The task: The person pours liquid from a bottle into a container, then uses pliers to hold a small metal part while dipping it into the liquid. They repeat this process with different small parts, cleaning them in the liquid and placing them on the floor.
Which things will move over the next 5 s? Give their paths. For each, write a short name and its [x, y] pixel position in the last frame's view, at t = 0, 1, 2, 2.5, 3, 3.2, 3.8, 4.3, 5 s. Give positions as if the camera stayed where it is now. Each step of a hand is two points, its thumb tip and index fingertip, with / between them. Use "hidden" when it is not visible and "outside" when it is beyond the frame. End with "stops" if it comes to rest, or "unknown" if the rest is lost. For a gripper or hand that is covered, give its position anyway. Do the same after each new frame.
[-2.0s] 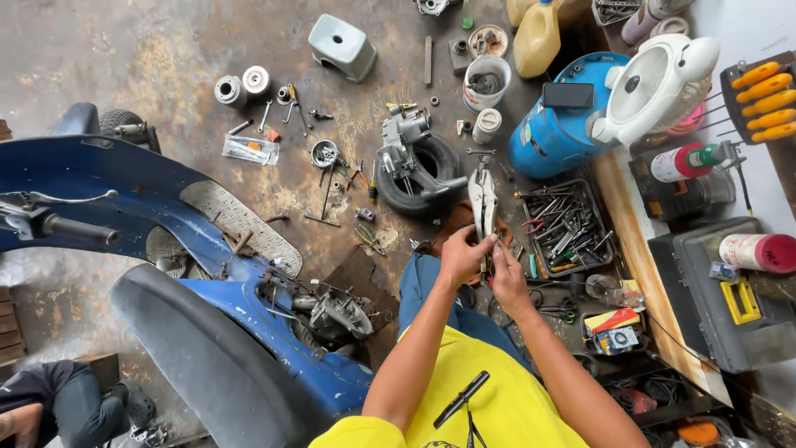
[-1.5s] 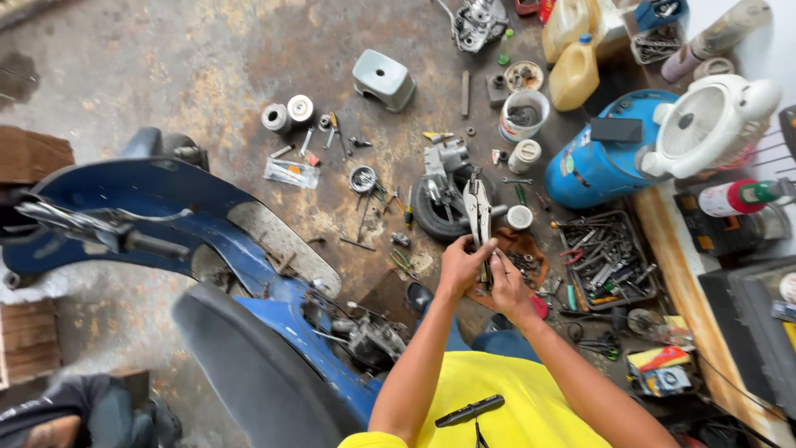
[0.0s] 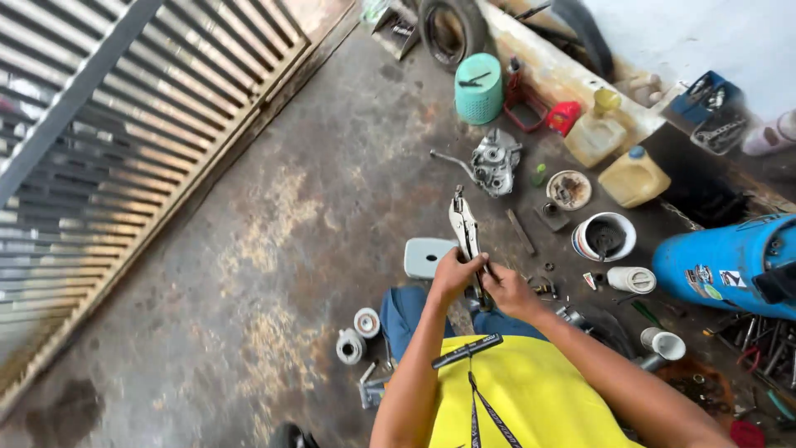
silver locking pliers: [466, 234] [465, 139] [494, 140] [494, 138] [498, 131] stops
small metal spark plug: [459, 193] [491, 117] [516, 139] [515, 135] [515, 127] stops
clear squeeze bottle with green cap: [539, 174] [539, 174] [522, 192] [536, 165] [535, 151] [535, 148] stops
left hand: [487, 256]/[470, 262] [466, 158]/[453, 155] [485, 150]/[482, 138] [484, 147]/[481, 137] [487, 140]/[485, 133] stops
right hand: [484, 272]/[484, 286] [445, 162]/[441, 173] [512, 194]/[529, 188] [527, 170]/[541, 164] [533, 161]/[547, 149] [533, 158]/[545, 147] stops

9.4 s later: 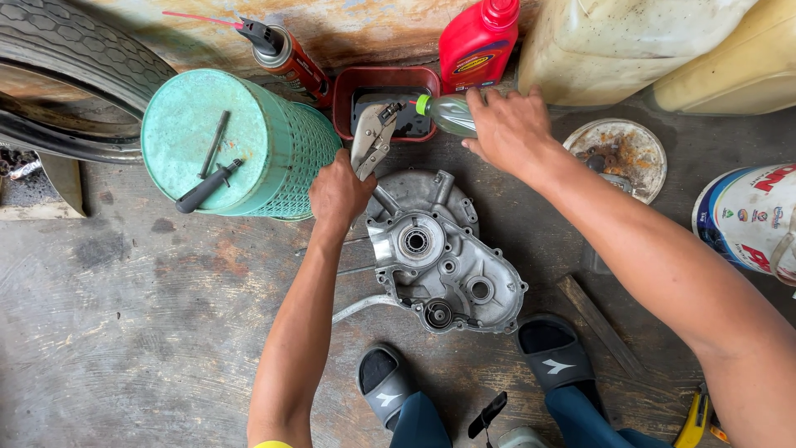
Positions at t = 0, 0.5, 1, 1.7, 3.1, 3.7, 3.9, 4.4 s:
silver locking pliers: [371, 143] [366, 141] [362, 138] [363, 130] [367, 151] [390, 174] [388, 182] [340, 268]
small metal spark plug: [389, 111] [388, 110] [381, 107] [381, 94] [384, 93] [398, 111] [395, 118] [331, 212]
clear squeeze bottle with green cap: [454, 113] [478, 111] [496, 131] [501, 146] [491, 131] stops
left hand: [371, 179]/[350, 168] [363, 177]/[346, 168] [359, 173]/[341, 165] [369, 166]/[343, 155] [382, 189]/[368, 185] [415, 205]/[396, 210] [416, 208]/[394, 217] [333, 287]/[335, 278]
right hand: [474, 139]/[477, 93] [474, 139]/[497, 98] [484, 154]/[505, 114] [491, 166]/[509, 129] [481, 189]/[534, 99] [455, 225]/[464, 188] [437, 258]/[437, 234] [409, 357]/[405, 334]

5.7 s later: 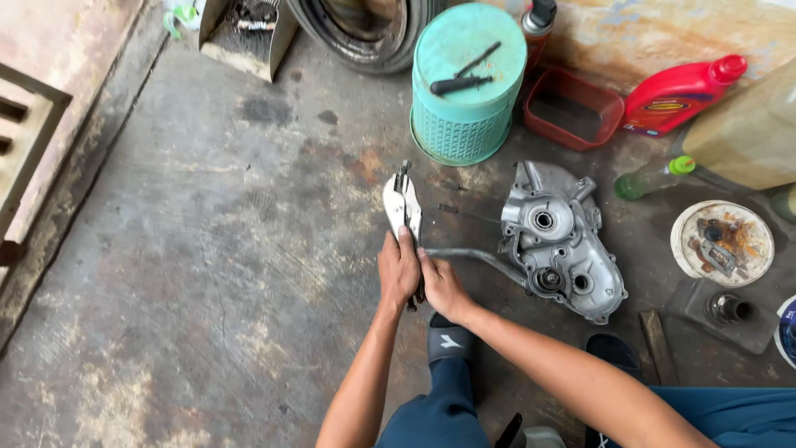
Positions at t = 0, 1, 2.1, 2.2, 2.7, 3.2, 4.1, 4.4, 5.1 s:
silver locking pliers: [404, 219] [383, 226] [390, 306] [390, 307] [374, 314] [346, 312] [353, 310] [354, 307] [350, 296]
small metal spark plug: [404, 171] [383, 183] [387, 274] [389, 275] [403, 267] [403, 267] [388, 264] [376, 255] [376, 255]
left hand: [404, 228]/[408, 249] [383, 237]/[385, 255] [388, 311]/[400, 328] [390, 312]/[402, 329] [367, 319]/[375, 334] [340, 314]/[350, 331] [351, 309]/[353, 327] [352, 307]/[353, 324] [364, 295]/[352, 288]
right hand: [420, 250]/[416, 290] [402, 259]/[383, 282] [400, 322]/[403, 359] [401, 322]/[403, 357] [397, 333]/[411, 362] [389, 296]/[388, 269] [412, 279]/[398, 258] [415, 279]/[400, 257] [423, 263]/[430, 268]

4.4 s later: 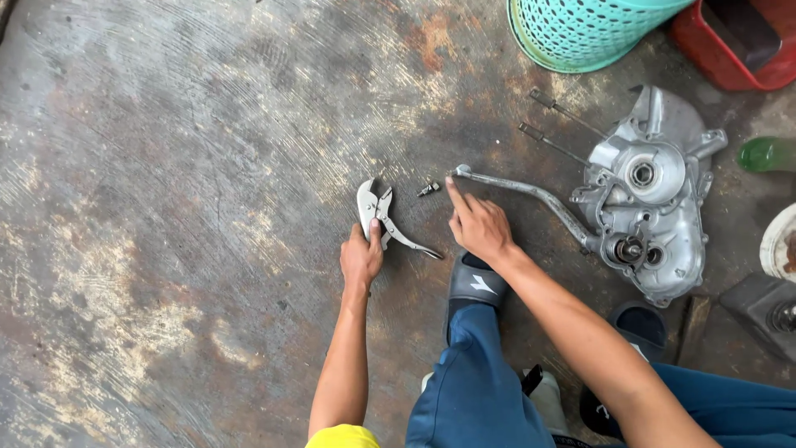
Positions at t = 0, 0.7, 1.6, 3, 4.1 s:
left hand: [375, 222]/[370, 236] [392, 212]/[379, 202] [374, 199]/[369, 196] [372, 201]/[352, 192] [401, 224]/[354, 213]
right hand: [458, 210]/[447, 181] [476, 199]/[482, 207] [487, 195]/[482, 197] [462, 198]/[460, 186] [457, 200]/[459, 184]

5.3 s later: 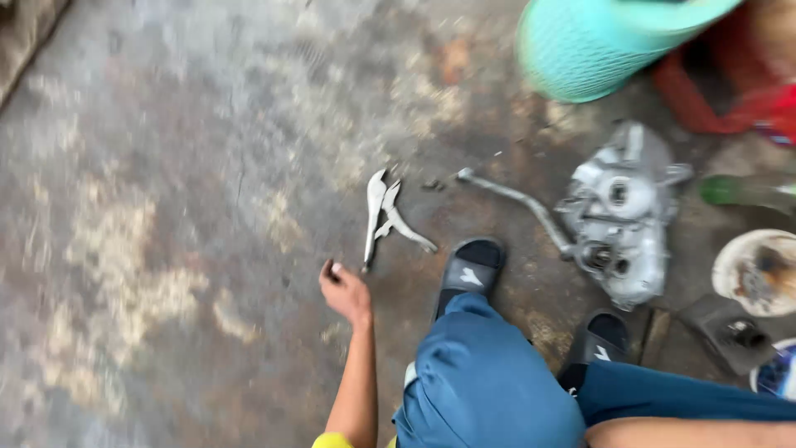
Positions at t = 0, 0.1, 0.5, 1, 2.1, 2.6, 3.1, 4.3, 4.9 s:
clear squeeze bottle with green cap: [744, 192] [744, 192] [744, 192] [744, 192] [744, 192] [744, 192] [744, 192] [765, 201] outside
left hand: [339, 269]/[330, 263] [338, 277]/[331, 269] [558, 249]/[572, 211] outside outside [723, 138]/[707, 127] [738, 154]/[714, 141] [701, 168]/[689, 152] [410, 225]/[368, 221]

